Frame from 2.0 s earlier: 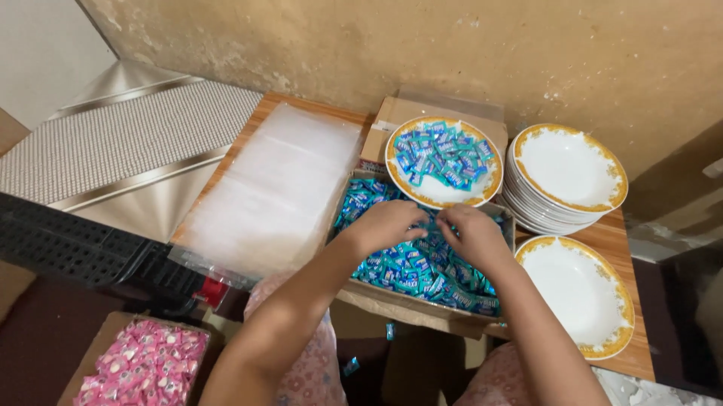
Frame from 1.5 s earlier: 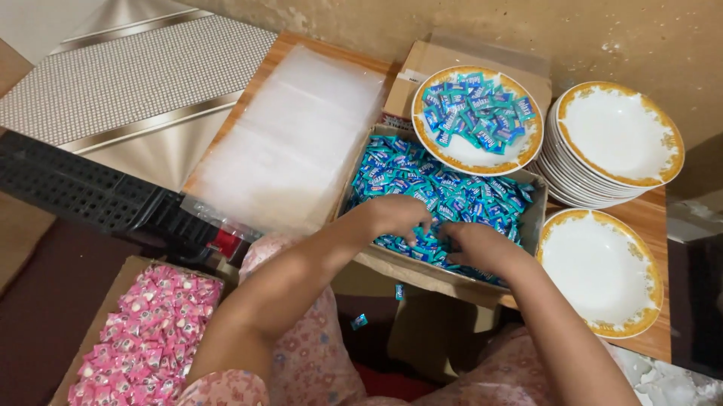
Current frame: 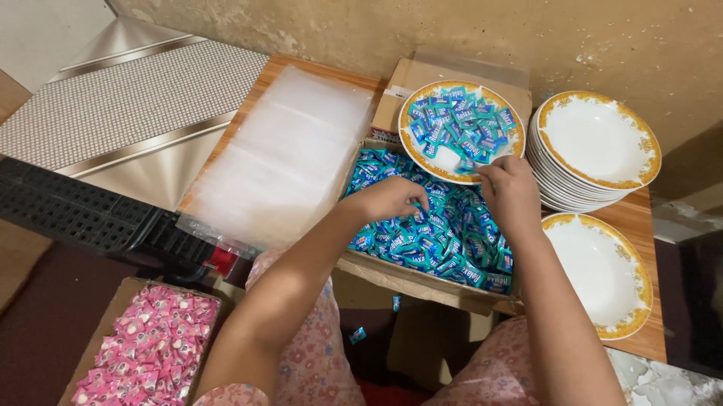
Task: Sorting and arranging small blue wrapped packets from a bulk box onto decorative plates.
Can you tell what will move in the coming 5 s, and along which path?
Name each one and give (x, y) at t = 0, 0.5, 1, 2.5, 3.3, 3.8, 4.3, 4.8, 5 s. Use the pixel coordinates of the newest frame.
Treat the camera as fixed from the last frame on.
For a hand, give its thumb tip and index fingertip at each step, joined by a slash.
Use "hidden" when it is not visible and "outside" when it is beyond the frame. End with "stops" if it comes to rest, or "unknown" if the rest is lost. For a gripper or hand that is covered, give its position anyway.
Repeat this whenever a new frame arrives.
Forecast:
blue wrapped candy packet: (479, 169) (465, 165) (465, 165) hidden hidden hidden hidden hidden hidden
blue wrapped candy packet: (419, 211) (444, 172) (449, 166) hidden hidden hidden hidden hidden hidden
blue wrapped candy packet: hidden hidden hidden (460, 243) (483, 169) (456, 169) hidden hidden hidden
blue wrapped candy packet: hidden hidden hidden (415, 234) (410, 210) (408, 205) (433, 167) (454, 165) (457, 163)
left hand: (414, 214)/(424, 211) (436, 173)/(443, 168) (442, 168)/(447, 162) (412, 248)/(421, 241) (410, 214)/(416, 207) (407, 209)/(414, 204) (432, 174)/(442, 166) (449, 162)/(454, 161) (451, 168)/(454, 166)
right hand: (484, 177)/(480, 173) (497, 188)/(479, 170) (491, 190)/(473, 177) (458, 256)/(453, 250) (487, 170)/(486, 164) (453, 181)/(455, 171) (476, 171)/(477, 162) (465, 185)/(465, 167) (462, 186)/(463, 169)

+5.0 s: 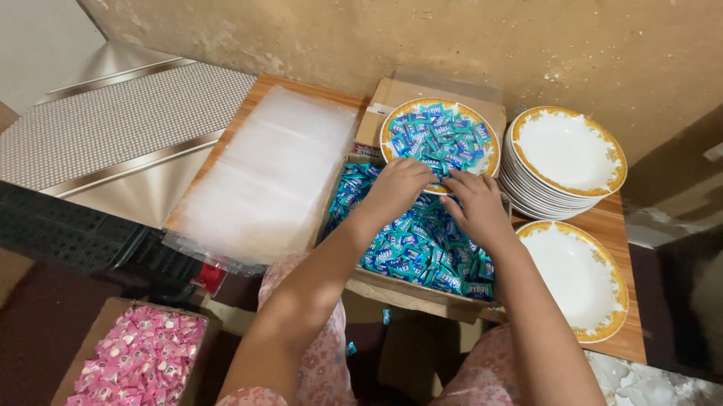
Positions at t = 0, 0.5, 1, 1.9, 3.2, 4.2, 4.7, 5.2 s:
blue wrapped candy packet: hidden hidden hidden hidden (396, 199) (430, 169) (434, 174) hidden
blue wrapped candy packet: hidden hidden hidden hidden hidden (460, 189) (476, 173) (446, 173)
left hand: (431, 180)/(435, 179) (431, 187)/(421, 172) (437, 191)/(431, 174) (392, 265)/(406, 248) (398, 204)/(401, 196) (421, 173)/(430, 167) (437, 197)/(433, 180) (424, 191)/(426, 178)
right hand: (443, 197)/(443, 182) (437, 196)/(441, 181) (438, 200)/(443, 177) (450, 268)/(436, 245) (448, 251)/(444, 250) (471, 187)/(474, 170) (486, 178)/(487, 166) (438, 191)/(439, 185)

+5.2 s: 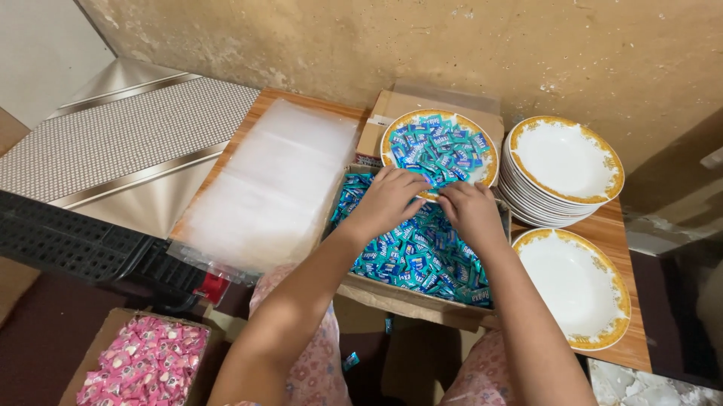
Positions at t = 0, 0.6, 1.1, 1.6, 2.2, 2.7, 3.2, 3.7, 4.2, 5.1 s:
blue wrapped candy packet: hidden hidden hidden (410, 225) (419, 195) (401, 164) (432, 186) hidden hidden hidden
blue wrapped candy packet: hidden hidden hidden (436, 227) (456, 186) (442, 185) hidden hidden hidden hidden
left hand: (424, 200)/(427, 187) (390, 265)/(400, 231) (389, 260)/(399, 250) (406, 229)/(408, 217) (422, 213)/(422, 195) (408, 170)/(409, 155) (424, 188)/(433, 181) (439, 201)/(427, 186) (431, 196)/(431, 184) (394, 258)/(403, 250)
right hand: (440, 200)/(440, 193) (422, 231)/(419, 220) (424, 285)/(416, 267) (442, 239)/(436, 226) (464, 193)/(455, 179) (438, 198)/(440, 191) (443, 198)/(438, 186) (440, 204)/(432, 192) (434, 217)/(437, 196) (434, 272)/(424, 267)

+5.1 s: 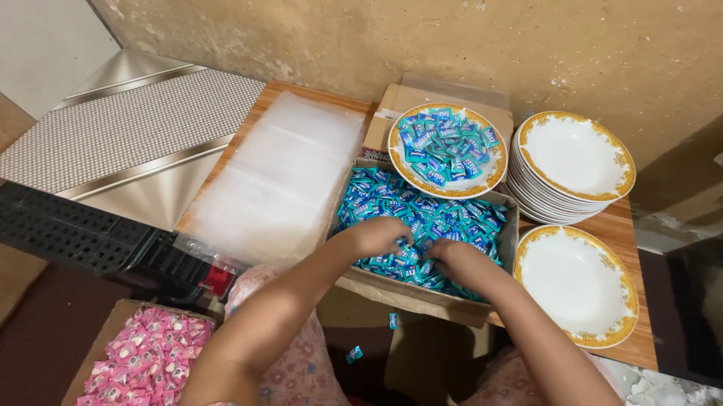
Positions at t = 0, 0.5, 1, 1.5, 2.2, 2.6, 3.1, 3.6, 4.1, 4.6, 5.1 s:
blue wrapped candy packet: hidden (399, 213) (402, 214) (393, 207) (413, 158) (415, 160) (432, 179) hidden hidden hidden hidden
blue wrapped candy packet: hidden (443, 238) (458, 203) (422, 226) hidden hidden hidden hidden hidden hidden hidden
blue wrapped candy packet: hidden hidden hidden hidden hidden hidden (465, 184) (453, 188) (445, 184) stops
left hand: (399, 253)/(408, 245) (400, 217)/(407, 209) (403, 227)/(413, 205) (394, 217)/(401, 206) (407, 168)/(418, 161) (413, 169)/(424, 163) (430, 186)/(431, 175) (426, 188)/(432, 176) (394, 258)/(405, 227) (387, 260)/(399, 248) (398, 230)/(403, 218)
right hand: (438, 268)/(428, 262) (450, 245)/(441, 233) (463, 204)/(461, 182) (422, 235)/(417, 228) (405, 242)/(404, 239) (413, 228)/(409, 224) (473, 190)/(465, 181) (461, 193)/(455, 188) (439, 222)/(437, 213) (427, 279)/(417, 256) (446, 237)/(435, 231)

